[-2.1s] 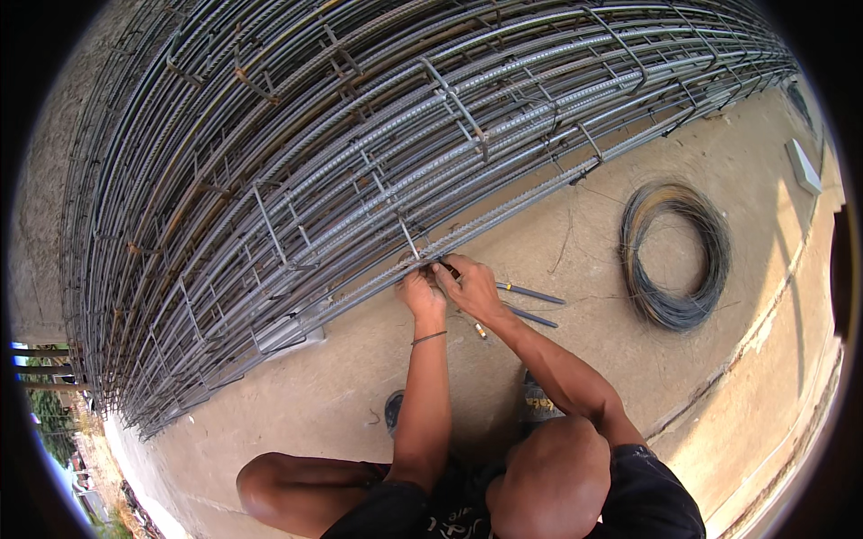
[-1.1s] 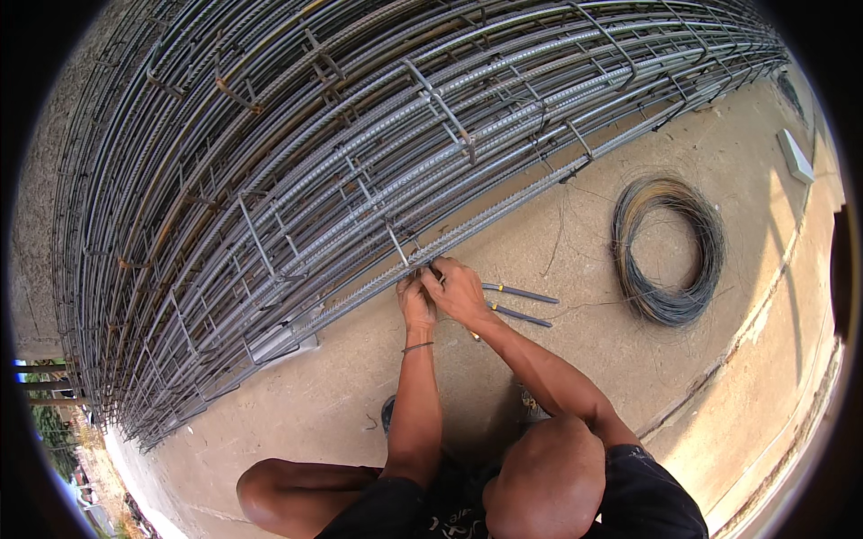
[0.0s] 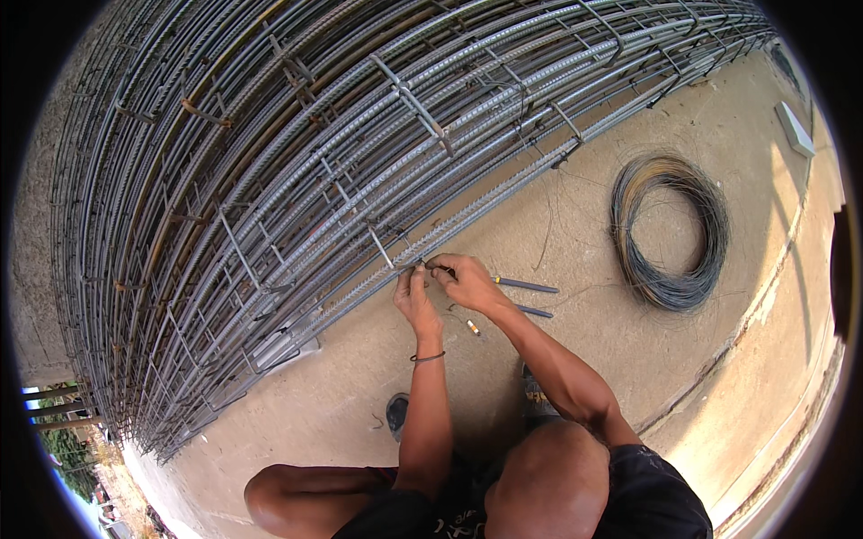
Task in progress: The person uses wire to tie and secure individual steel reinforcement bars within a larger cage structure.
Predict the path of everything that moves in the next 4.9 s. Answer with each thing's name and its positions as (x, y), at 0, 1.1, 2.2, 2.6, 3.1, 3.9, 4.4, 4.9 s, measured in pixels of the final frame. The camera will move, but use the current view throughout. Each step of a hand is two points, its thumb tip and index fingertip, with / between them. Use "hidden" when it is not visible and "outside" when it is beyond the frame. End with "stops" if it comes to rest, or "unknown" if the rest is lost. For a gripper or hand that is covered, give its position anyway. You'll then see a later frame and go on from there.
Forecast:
left hand: (417, 269)/(422, 265) (422, 267)/(426, 260) (428, 260)/(437, 255) (420, 260)/(428, 254) (427, 264)/(433, 273) (420, 266)/(421, 264) (424, 262)/(425, 262) (422, 266)/(422, 257)

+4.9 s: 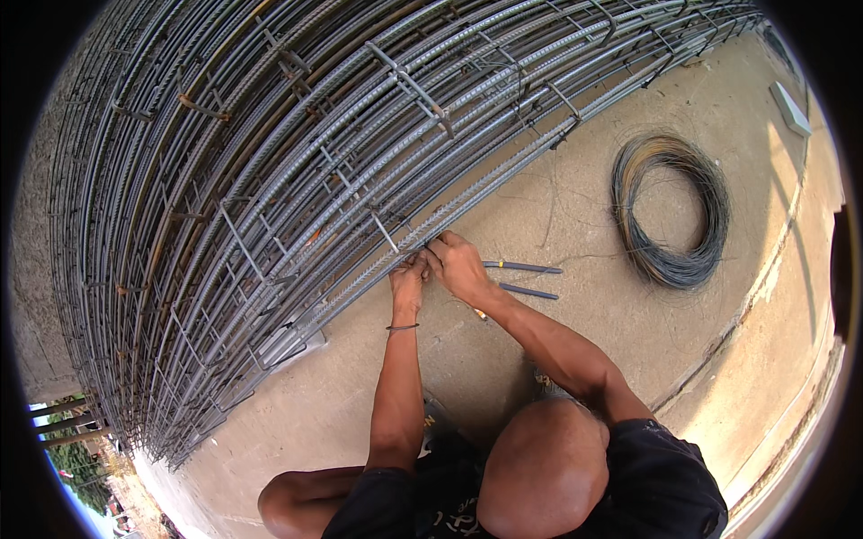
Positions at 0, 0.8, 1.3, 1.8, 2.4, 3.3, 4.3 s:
steel pincers with blue-gray handles: (507, 275) (507, 275) (507, 275) (507, 275) (507, 278) (471, 281) (463, 283)
thin strand of tie wire: (423, 255) (436, 252) (450, 249) (474, 298) (483, 286) (458, 260) (455, 263)
right hand: (428, 254)/(431, 251) (424, 250)/(422, 247) (443, 250)/(445, 247) (465, 327)/(475, 308) (514, 284)/(511, 272) (472, 303)/(468, 273) (469, 301)/(471, 287)

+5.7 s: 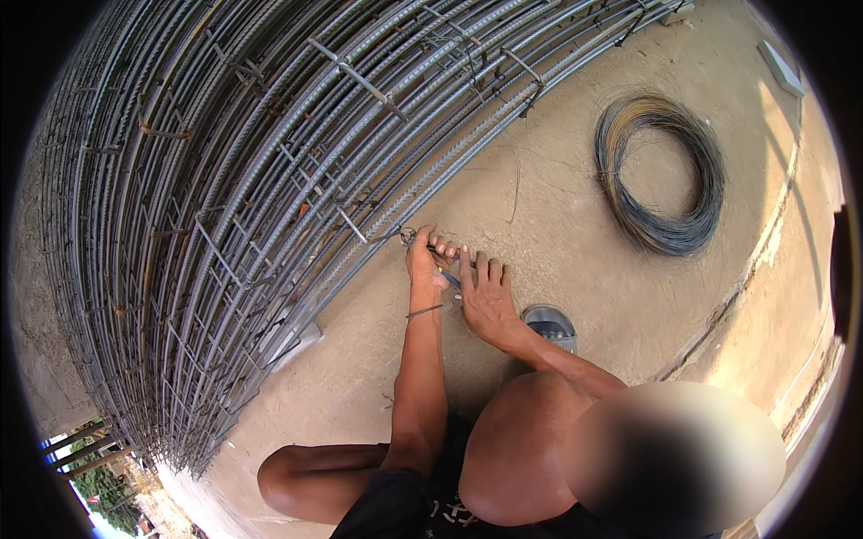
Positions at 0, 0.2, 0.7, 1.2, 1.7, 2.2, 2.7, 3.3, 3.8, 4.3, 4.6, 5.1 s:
steel pincers with blue-gray handles: (449, 265) (452, 258) (453, 278) (464, 246) (444, 267) (458, 259) (438, 282) (459, 261) (445, 276) (448, 261) (454, 266) (446, 266)
thin strand of tie wire: hidden hidden hidden (599, 278) (599, 278) (599, 278) (599, 278) (599, 278) (599, 278) (599, 278) (599, 278) (627, 323)
left hand: (429, 222)/(428, 242) (427, 217)/(429, 236) (436, 231)/(434, 249) (437, 212)/(438, 227) (425, 234)/(433, 245) (434, 222)/(437, 239) (427, 239)/(439, 246) (436, 223)/(438, 240) (430, 240)/(436, 246) (427, 225)/(439, 220) (435, 232)/(444, 221) (437, 236)/(443, 230)
right hand: (465, 288)/(470, 254) (469, 277)/(473, 249) (468, 303)/(459, 298) (492, 256)/(496, 242) (463, 307)/(467, 302) (480, 268)/(480, 252) (444, 327)/(446, 317) (482, 277)/(485, 258) (445, 304)/(452, 308) (473, 268)/(469, 264) stops

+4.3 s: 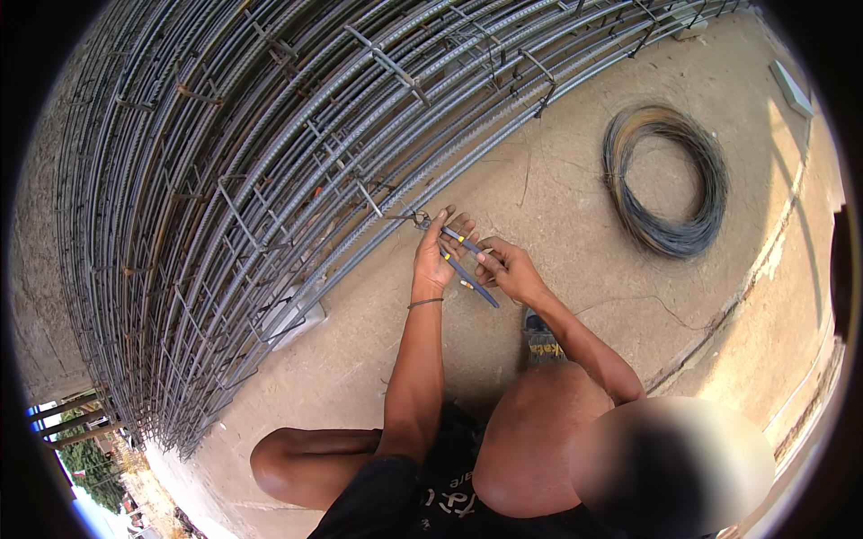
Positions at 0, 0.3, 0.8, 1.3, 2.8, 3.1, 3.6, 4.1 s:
steel pincers with blue-gray handles: (457, 252) (462, 257) (454, 257) (460, 255) (455, 271) (474, 263) (549, 229) (549, 229)
thin strand of tie wire: (623, 299) (623, 299) (625, 296) (623, 295) (455, 252) (469, 273) (489, 263) (470, 272)
left hand: (439, 213)/(452, 210) (447, 220)/(456, 211) (449, 224)/(455, 221) (444, 216)/(456, 216) (431, 229)/(438, 242) (432, 243)/(441, 240) (436, 227)/(459, 216) (416, 240)/(435, 231)

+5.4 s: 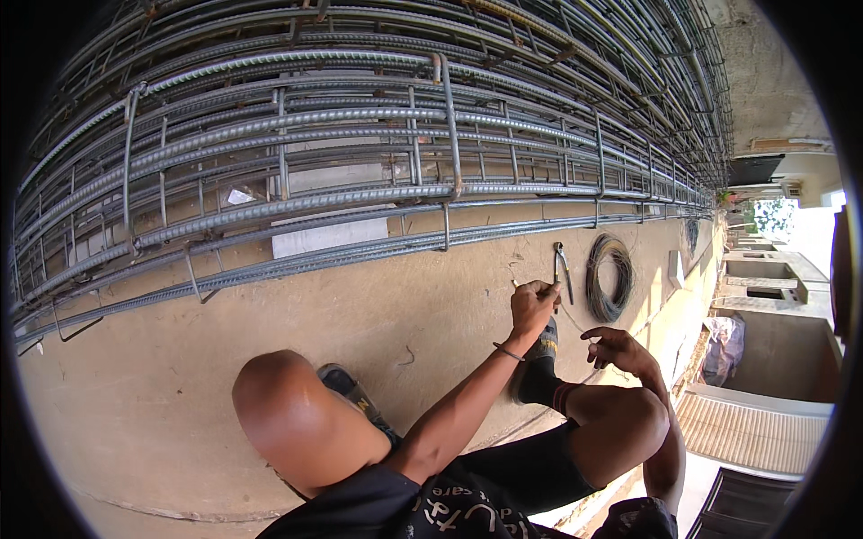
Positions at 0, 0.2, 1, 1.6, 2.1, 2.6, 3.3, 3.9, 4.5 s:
thin strand of tie wire: (573, 321) (562, 307) (557, 301) hidden hidden (470, 276) (414, 240) stops
left hand: (559, 284)/(556, 294) (557, 276)/(555, 289) (482, 264)/(476, 249) (414, 227)/(375, 246) (436, 227)/(414, 240) (429, 224)/(410, 237) (420, 231)/(402, 228) (426, 230)/(421, 231) (420, 234)/(416, 233)
right hand: (591, 348)/(584, 341) (571, 333)/(562, 331) (559, 325)/(557, 322) outside (720, 371)/(714, 369) (481, 307)/(466, 300) (415, 240)/(407, 234) (406, 245)/(401, 235) (410, 246)/(406, 239)

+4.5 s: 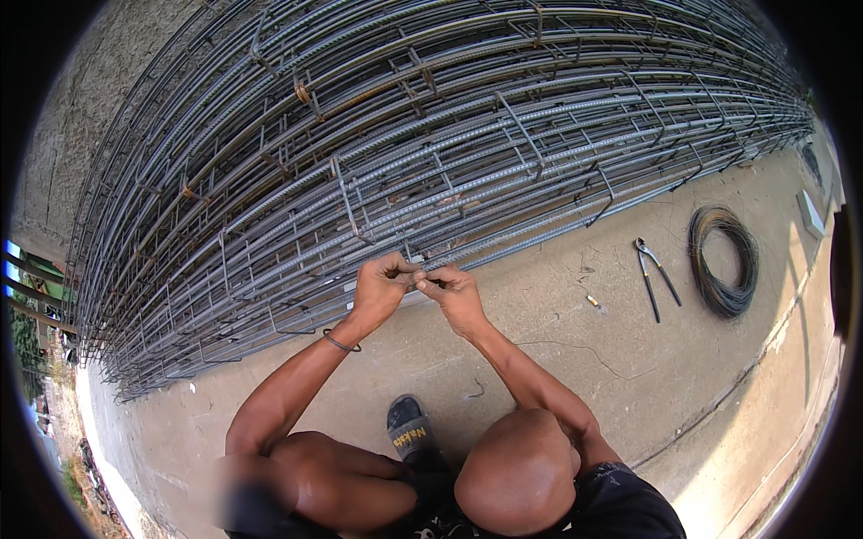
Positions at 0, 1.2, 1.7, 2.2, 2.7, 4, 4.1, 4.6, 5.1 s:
thin strand of tie wire: (421, 278) (419, 283) (416, 288) (428, 314) (409, 359) (433, 332) (439, 332) (458, 343) (460, 350)
left hand: (419, 273)/(417, 273) (407, 263)/(385, 253) (412, 292)/(402, 281) (409, 293)/(390, 275) (404, 278)/(403, 267) (411, 275)/(415, 279) (413, 277)/(416, 279) (405, 286)/(412, 285) (412, 289)/(417, 291)
right hand: (418, 285)/(416, 280) (425, 291)/(423, 285) (417, 295)/(413, 296) (417, 289)/(411, 292) (410, 301)/(403, 321) (433, 362)/(444, 348) (438, 360)/(442, 354) (626, 284)/(641, 267) (648, 292)/(654, 283)

